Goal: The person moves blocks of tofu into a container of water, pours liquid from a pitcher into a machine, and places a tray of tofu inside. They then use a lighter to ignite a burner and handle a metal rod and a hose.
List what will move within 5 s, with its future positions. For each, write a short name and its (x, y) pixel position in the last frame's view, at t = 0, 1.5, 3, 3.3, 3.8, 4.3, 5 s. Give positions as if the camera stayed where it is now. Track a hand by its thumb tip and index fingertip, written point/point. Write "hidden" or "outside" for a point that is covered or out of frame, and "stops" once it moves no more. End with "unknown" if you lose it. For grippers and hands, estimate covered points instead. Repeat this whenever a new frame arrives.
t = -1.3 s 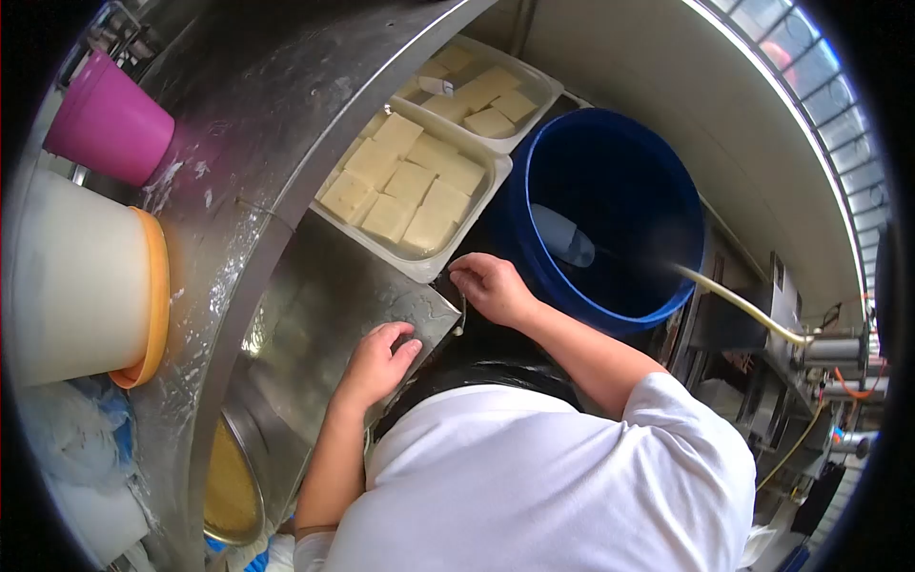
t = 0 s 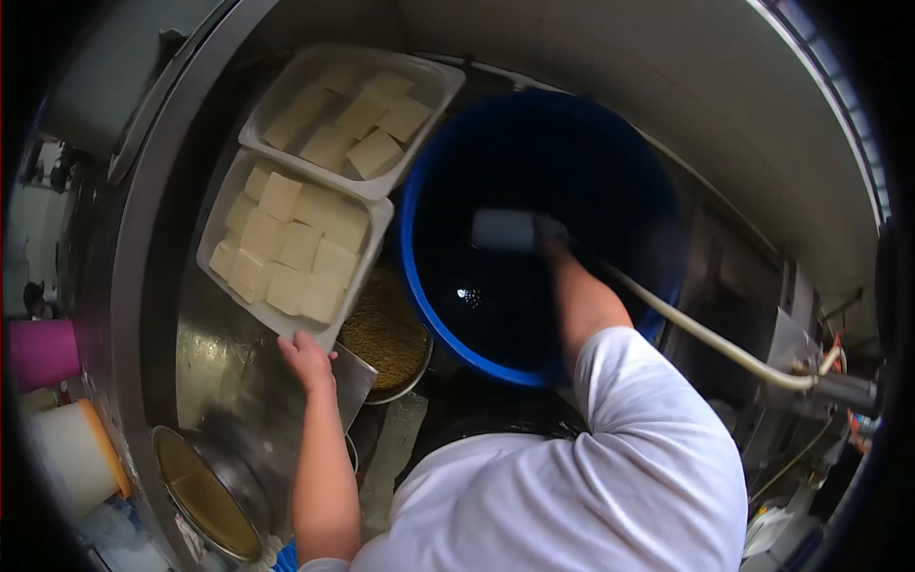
white plastic jug scoop: (515, 230) (495, 289) (325, 549) (350, 529) (361, 494) (293, 495) (457, 450)
flat steel sheet: (265, 375) (265, 375) (267, 482) (270, 422) (240, 390) stops
left hand: (298, 328)/(299, 328) (300, 329)/(295, 335) (342, 520)/(350, 500) (295, 475)/(310, 457) (277, 452)/(259, 456) (267, 390)/(253, 378) (297, 406)/(266, 400)
right hand: (532, 228)/(540, 231) (483, 286)/(489, 272) (324, 548)/(279, 509) (357, 526)/(322, 484) (316, 499)/(303, 452) (245, 505)/(234, 456) (524, 433)/(570, 346)

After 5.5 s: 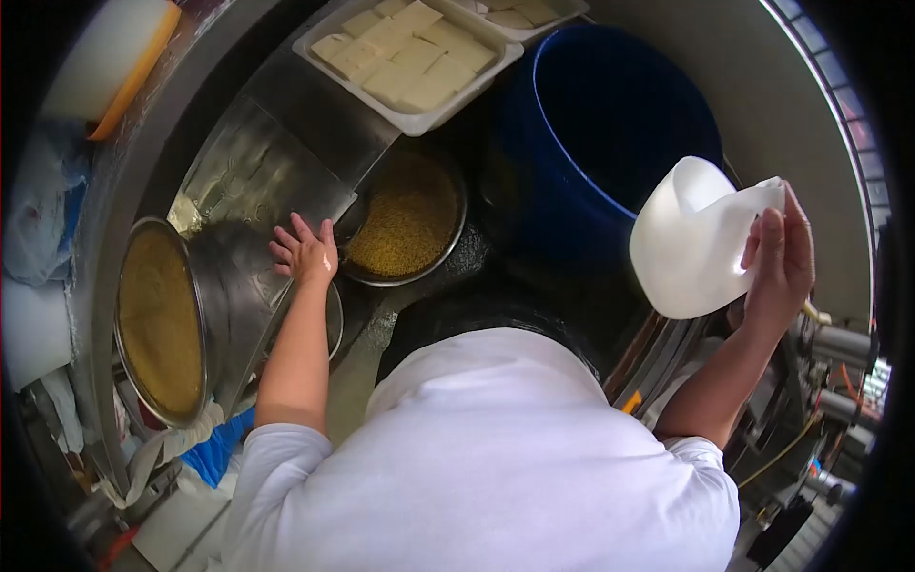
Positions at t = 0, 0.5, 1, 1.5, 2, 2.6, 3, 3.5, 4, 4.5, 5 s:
white plastic jug scoop: (701, 239) (576, 451) (566, 488) (548, 483) (499, 515) (497, 470) (486, 476) (486, 492) (494, 478) (478, 484) (479, 468)
left hand: (329, 219)/(292, 210) (328, 369)/(301, 347) (312, 422)/(307, 424) (328, 404)/(323, 401) (344, 414)/(340, 409) (344, 410)/(342, 400) (315, 398)/(311, 395) (337, 399)/(338, 399) (351, 418)/(354, 427) (319, 393)/(322, 394) (415, 340)/(402, 333)
right hand: (771, 207)/(778, 184) (645, 423)/(662, 392) (607, 481)/(635, 456) (585, 477)/(613, 452) (501, 497)/(520, 474) (483, 425)/(488, 420) (489, 485)/(507, 485) (485, 507)/(500, 502) (483, 488)/(492, 481) (465, 498)/(474, 493) (466, 489)/(476, 485)

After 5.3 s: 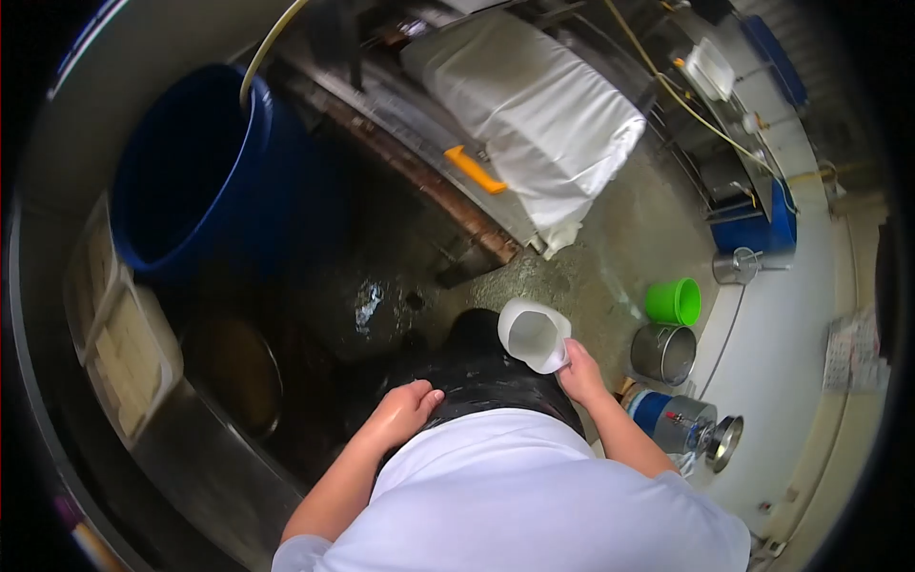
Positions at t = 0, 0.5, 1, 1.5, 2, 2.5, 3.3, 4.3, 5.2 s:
white plastic jug scoop: (533, 335) (572, 319) (675, 308) (699, 232) (706, 127) (647, 2) hidden hidden hidden
mold covered with white cloth: (536, 117) (536, 117) (536, 117) (536, 117) (536, 117) (536, 117) (537, 103) (480, 68) (493, 67)
left hand: (442, 391)/(427, 400) (531, 344)/(515, 342) (634, 309)/(619, 301) (656, 154)/(650, 137) (686, 155)/(672, 148) (657, 40)/(658, 26) (533, 142)/(530, 167) (481, 132)/(459, 134) (585, 136)/(556, 127)
right hand: (563, 356)/(564, 337) (602, 338)/(600, 321) (675, 313)/(669, 305) (713, 230)/(706, 230) (719, 139)/(718, 134) (707, 93)/(704, 64) (604, 85)/(592, 81) (569, 97)/(557, 72) (605, 78)/(599, 81)

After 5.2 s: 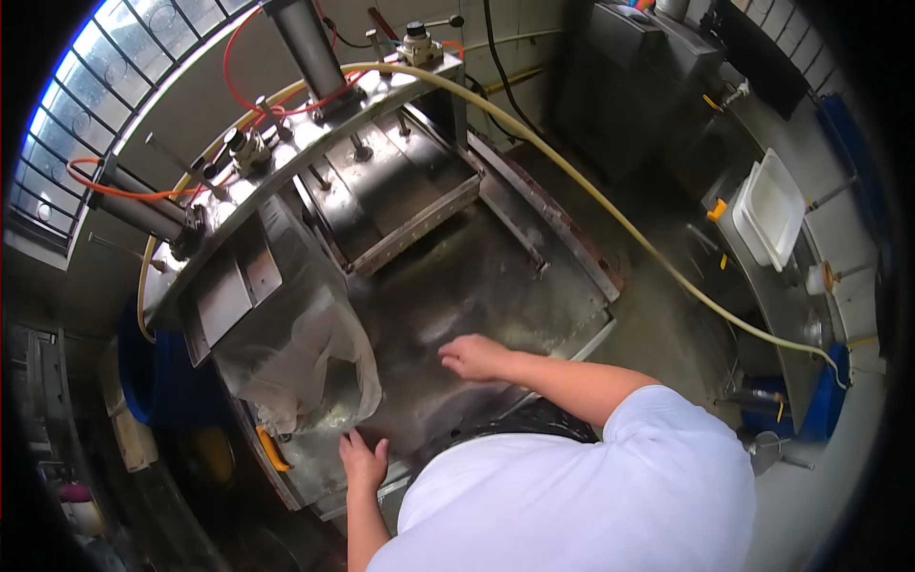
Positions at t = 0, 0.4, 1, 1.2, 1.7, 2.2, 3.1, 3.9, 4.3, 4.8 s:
metal tray of tofu: (412, 226) (412, 226) (412, 226) (412, 226) (404, 229) (410, 235) (486, 347) (450, 360) (436, 361) (453, 345)
press valve lever with black knob: (446, 21) (435, 22) (405, 38) (418, 42) (418, 42) (418, 42) hidden hidden hidden hidden
left hand: (383, 440)/(350, 425) (412, 426)/(354, 421) (413, 421)/(354, 427) (415, 421)/(353, 424) (415, 423)/(352, 425) (414, 422)/(351, 423) (465, 425)/(473, 426) (347, 429)/(331, 432) (399, 469)/(400, 476) (483, 452)/(493, 451)
right hand: (446, 358)/(445, 354) (439, 19)/outside (380, 48)/(402, 34) (391, 126)/(389, 105) (381, 245)/(360, 225) (425, 304)/(429, 295) (592, 414)/(593, 414) (549, 290)/(551, 261) (547, 369)/(546, 328) (534, 312)/(533, 272)

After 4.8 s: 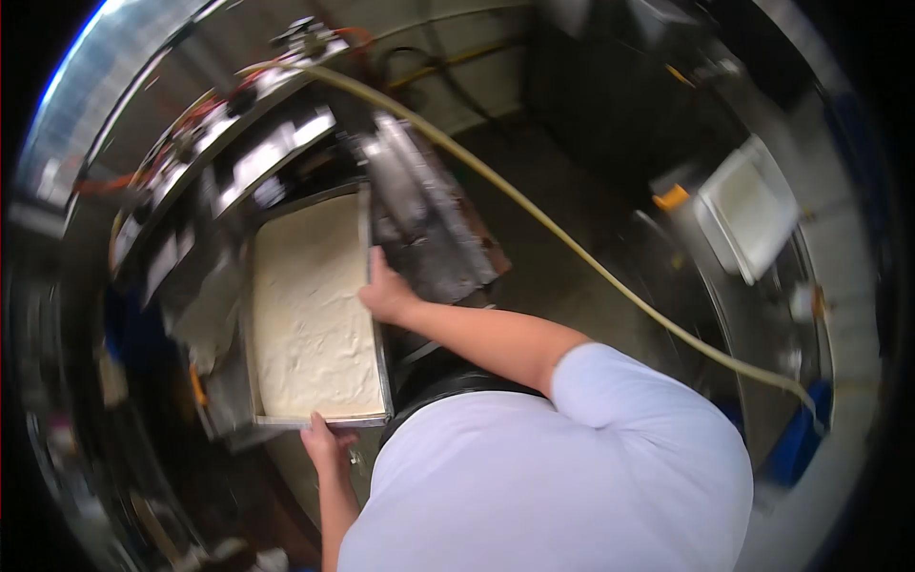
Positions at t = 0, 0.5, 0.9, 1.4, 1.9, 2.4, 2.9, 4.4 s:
metal tray of tofu: (315, 307) (342, 283) (342, 282) (340, 285) (337, 265) (341, 282) (334, 264) (307, 187)
left hand: (314, 407)/(329, 410) (320, 352)/(297, 334) (335, 326)/(309, 302) (276, 330)/(276, 340) (264, 292)/(268, 306) (271, 307)/(278, 322) (258, 286)/(273, 303) (305, 350)/(311, 344)
right hand: (368, 285)/(383, 246) (425, 295)/(429, 264) (417, 293)/(428, 261) (411, 275)/(421, 257) (384, 225)/(396, 215) (397, 244)/(404, 240) (391, 226)/(398, 222) (302, 295)/(300, 285)

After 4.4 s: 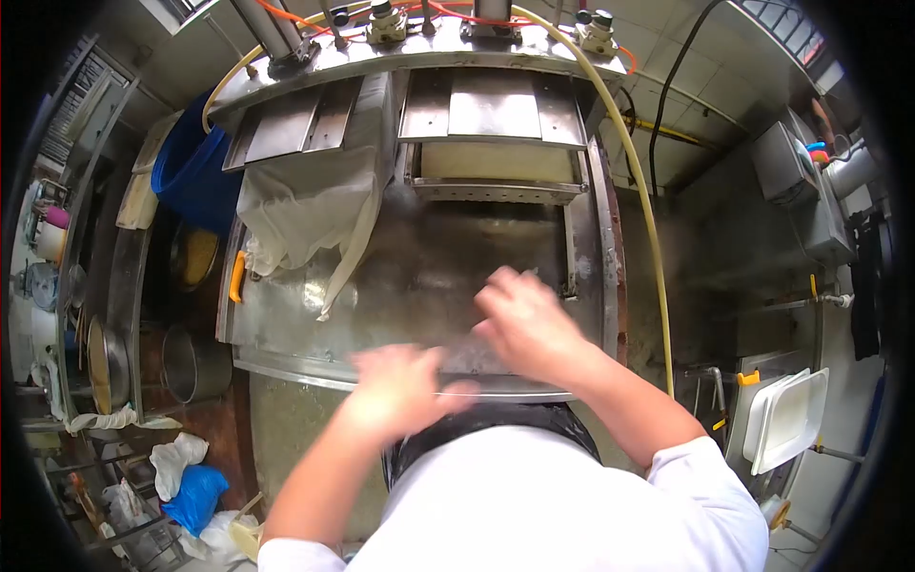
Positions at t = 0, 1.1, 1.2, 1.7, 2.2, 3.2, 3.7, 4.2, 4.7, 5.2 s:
left hand: (483, 397)/(469, 377) (505, 450)/(507, 395) (509, 449)/(514, 395) (514, 441)/(511, 388) (520, 437)/(529, 415) (552, 430)/(555, 403) (537, 426)/(541, 402) (508, 403)/(513, 388) (445, 183)/(449, 195) (425, 156)/(435, 154)
right hand: (491, 321)/(490, 304) (469, 512)/(447, 464) (462, 505)/(438, 462) (508, 440)/(483, 409) (530, 445)/(511, 430) (505, 435)/(491, 426) (496, 423)/(493, 414) (488, 405)/(489, 395) (580, 158)/(597, 152) (558, 165)/(555, 152)

